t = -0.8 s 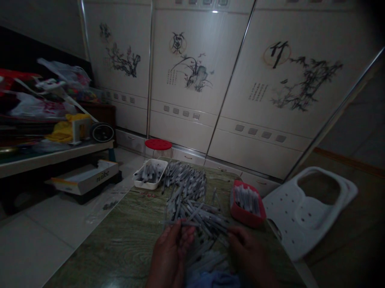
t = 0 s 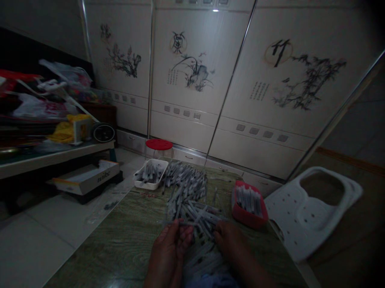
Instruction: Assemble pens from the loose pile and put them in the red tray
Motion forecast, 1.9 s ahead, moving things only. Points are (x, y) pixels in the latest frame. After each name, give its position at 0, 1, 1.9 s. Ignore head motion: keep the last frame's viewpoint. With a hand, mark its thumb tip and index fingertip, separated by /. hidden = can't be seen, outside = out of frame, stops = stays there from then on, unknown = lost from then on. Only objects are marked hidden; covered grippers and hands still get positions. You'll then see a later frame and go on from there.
translucent grey pen: (183, 224) (200, 232) (212, 238)
small black pen tip: hidden (222, 242) (229, 246)
left hand: (179, 223)/(181, 222) (203, 230)/(200, 234) (215, 231)/(210, 238)
right hand: (218, 234)/(217, 237) (227, 241)/(227, 243) (230, 246)/(231, 249)

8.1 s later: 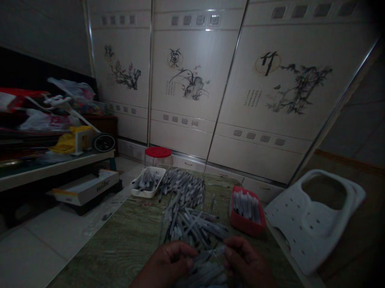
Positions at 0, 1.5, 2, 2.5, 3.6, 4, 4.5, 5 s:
translucent grey pen: (208, 253) (206, 258) (213, 239) hidden hidden hidden hidden hidden
left hand: (196, 262)/(195, 260) (202, 263)/(200, 263) (207, 250)/(203, 245) (192, 232)/(189, 228) (171, 223)/(169, 223) (171, 225)/(170, 226) (172, 226)/(171, 227) (173, 228)/(173, 228)

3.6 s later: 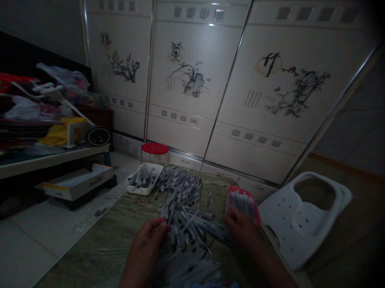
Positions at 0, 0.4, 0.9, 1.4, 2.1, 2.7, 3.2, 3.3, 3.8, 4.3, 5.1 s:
translucent grey pen: hidden hidden hidden hidden (207, 248) (187, 225) (188, 224) (187, 224) (187, 225) (188, 229) (197, 237)
thin pen refill: hidden hidden hidden hidden hidden (209, 245) (210, 246) (210, 247) (233, 234) (237, 236) hidden
left hand: (168, 221)/(166, 222) (169, 224)/(167, 224) (169, 225)/(168, 226) (171, 226)/(170, 226) (197, 245)/(198, 243) (177, 228)/(178, 226) (177, 227)/(178, 226) (177, 227)/(177, 225) (175, 226)/(176, 228) (177, 225)/(178, 230) (189, 231)/(187, 234)

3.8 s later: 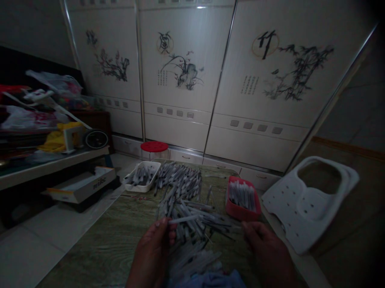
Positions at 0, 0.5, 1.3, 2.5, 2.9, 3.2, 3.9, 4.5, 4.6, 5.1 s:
translucent grey pen: (182, 219) (182, 222) (191, 229) (182, 225) (181, 224) (179, 223) (180, 225) (191, 232) stops
left hand: (169, 220)/(171, 223) (170, 220)/(172, 224) (182, 225)/(182, 228) (176, 225)/(177, 224) (177, 224)/(178, 224) (176, 224)/(177, 222) (177, 222)/(179, 223) (186, 225)/(188, 228) stops
right hand: (243, 223)/(242, 235) (249, 222)/(248, 237) (216, 235)/(210, 231) (225, 240)/(217, 238) (218, 234)/(212, 234) (214, 228)/(212, 234) (214, 235)/(216, 243) (216, 242)/(218, 241) (215, 242)/(218, 241) (214, 245)/(215, 245)

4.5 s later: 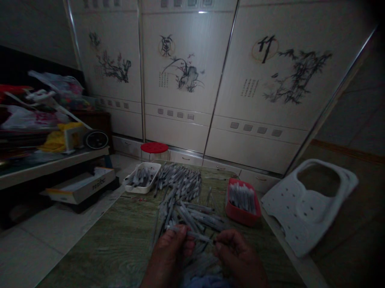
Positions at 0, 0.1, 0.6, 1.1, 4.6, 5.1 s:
right hand: (217, 244)/(218, 243) (216, 244)/(218, 243) (214, 247)/(215, 247) (211, 245)/(214, 248) (211, 243)/(207, 260) (214, 241)/(210, 262)

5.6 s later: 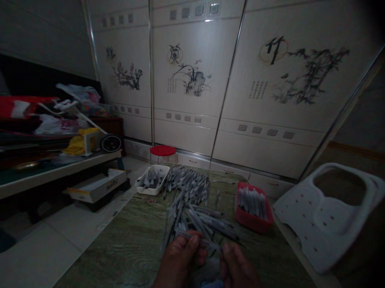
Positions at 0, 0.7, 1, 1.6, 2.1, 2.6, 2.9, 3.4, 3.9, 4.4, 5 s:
translucent grey pen: (202, 240) (239, 238) (236, 236) (234, 238) (243, 240) (261, 243) (267, 244) (269, 243) (251, 261) (249, 265) (233, 273)
left hand: (199, 235)/(200, 238) (177, 224)/(177, 223) (186, 241)/(191, 235) (192, 240)/(195, 234) (196, 241)/(199, 233) (202, 241)/(201, 232) (203, 246)/(205, 237) (213, 244)/(209, 236) (218, 265)/(215, 256) (222, 269)/(220, 261) (225, 256)/(214, 242)

